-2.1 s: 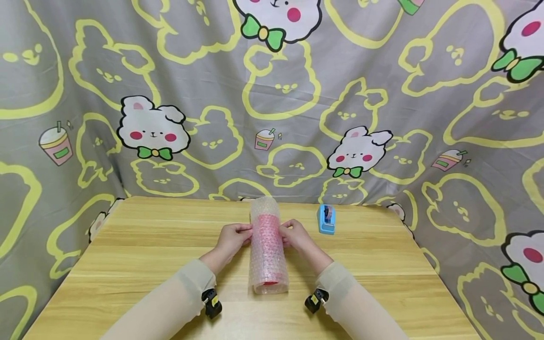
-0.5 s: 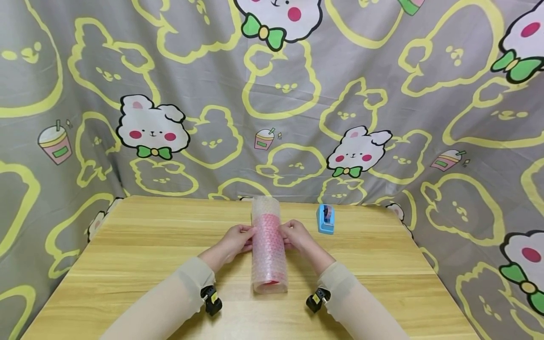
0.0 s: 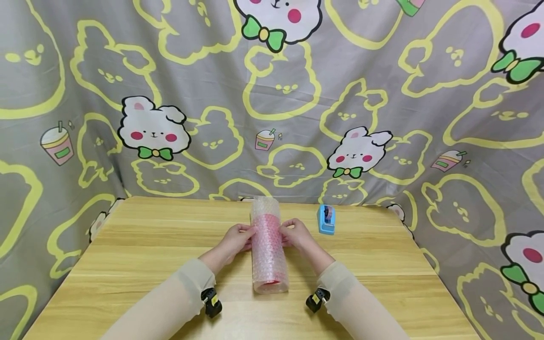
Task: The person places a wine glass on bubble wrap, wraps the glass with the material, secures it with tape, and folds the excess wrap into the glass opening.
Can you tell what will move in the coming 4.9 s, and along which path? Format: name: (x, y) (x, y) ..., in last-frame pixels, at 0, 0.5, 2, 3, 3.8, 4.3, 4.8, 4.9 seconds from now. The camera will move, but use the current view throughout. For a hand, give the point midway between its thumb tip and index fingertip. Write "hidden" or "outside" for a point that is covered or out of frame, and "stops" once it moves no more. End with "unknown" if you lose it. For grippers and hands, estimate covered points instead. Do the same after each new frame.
right hand: (280, 231) (280, 228) (276, 229) (276, 228) (278, 229) (295, 222) (328, 213) (331, 213)

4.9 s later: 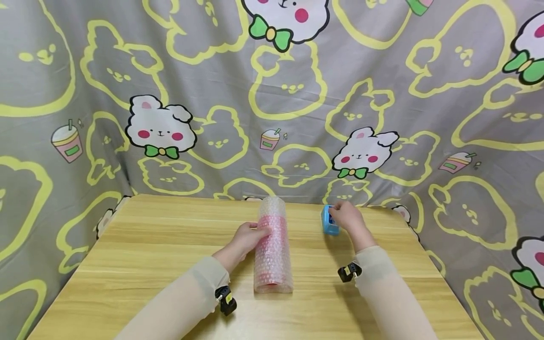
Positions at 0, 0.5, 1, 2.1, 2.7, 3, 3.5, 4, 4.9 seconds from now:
right hand: (335, 213) (340, 219) (339, 221) (337, 216) (340, 222) (337, 220) (332, 226) (332, 229) (333, 233)

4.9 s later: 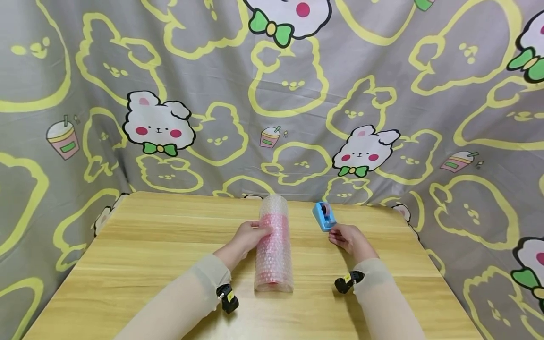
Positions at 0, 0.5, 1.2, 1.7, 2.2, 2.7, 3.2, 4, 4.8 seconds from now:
right hand: (333, 232) (330, 233) (321, 225) (314, 220) (301, 216) (284, 218) (277, 218) (275, 222) (273, 221)

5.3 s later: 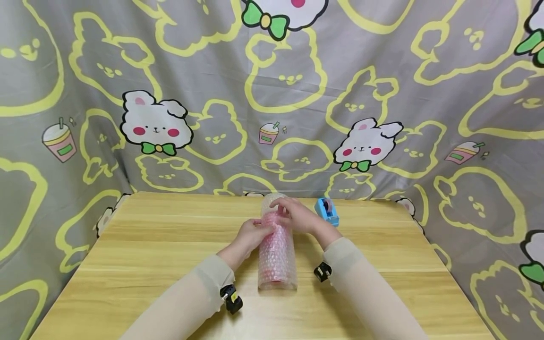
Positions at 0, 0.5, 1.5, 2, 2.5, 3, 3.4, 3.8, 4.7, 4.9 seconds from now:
right hand: (273, 215) (277, 217) (274, 217) (275, 217) (275, 217) (277, 218) (279, 219) (280, 221) (290, 225) (289, 225)

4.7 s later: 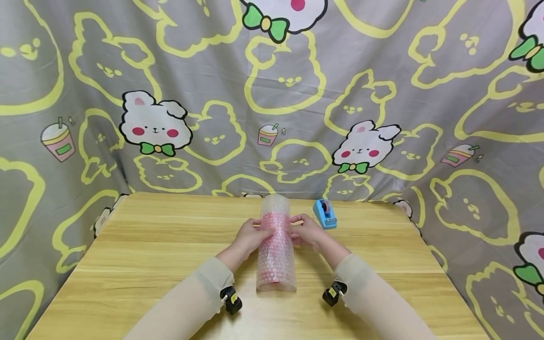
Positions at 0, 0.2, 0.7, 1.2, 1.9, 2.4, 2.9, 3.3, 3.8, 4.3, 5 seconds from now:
pink glass rolled in bubble wrap: (276, 245) (276, 244) (277, 243) (276, 243) (277, 236) (277, 229) (277, 219) stops
left hand: (268, 229) (268, 228) (269, 227) (267, 225) (268, 221) (268, 211) (268, 207) (268, 207) (269, 211) (268, 208) (271, 206)
right hand: (288, 226) (288, 226) (286, 228) (286, 228) (287, 221) (290, 211) (291, 206) (291, 207) (293, 212) (291, 207) (289, 206)

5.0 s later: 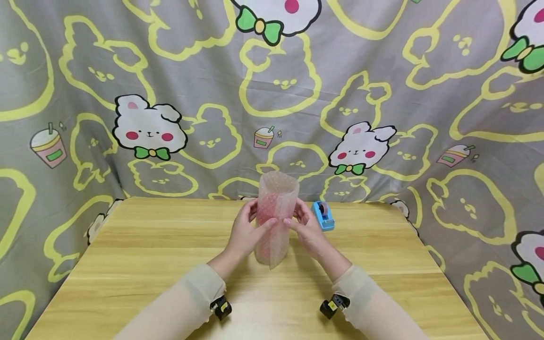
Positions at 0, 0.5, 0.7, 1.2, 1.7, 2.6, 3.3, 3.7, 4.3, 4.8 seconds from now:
pink glass rolled in bubble wrap: (275, 220) (273, 221) (274, 221) (273, 222) (272, 223) (272, 226) stops
left hand: (268, 210) (269, 206) (268, 207) (268, 205) (269, 204) (266, 202) (265, 199) (268, 202) (269, 204) (273, 209)
right hand: (286, 208) (283, 209) (282, 207) (281, 203) (281, 202) (278, 204) (273, 212) (273, 212) (275, 217) (275, 209)

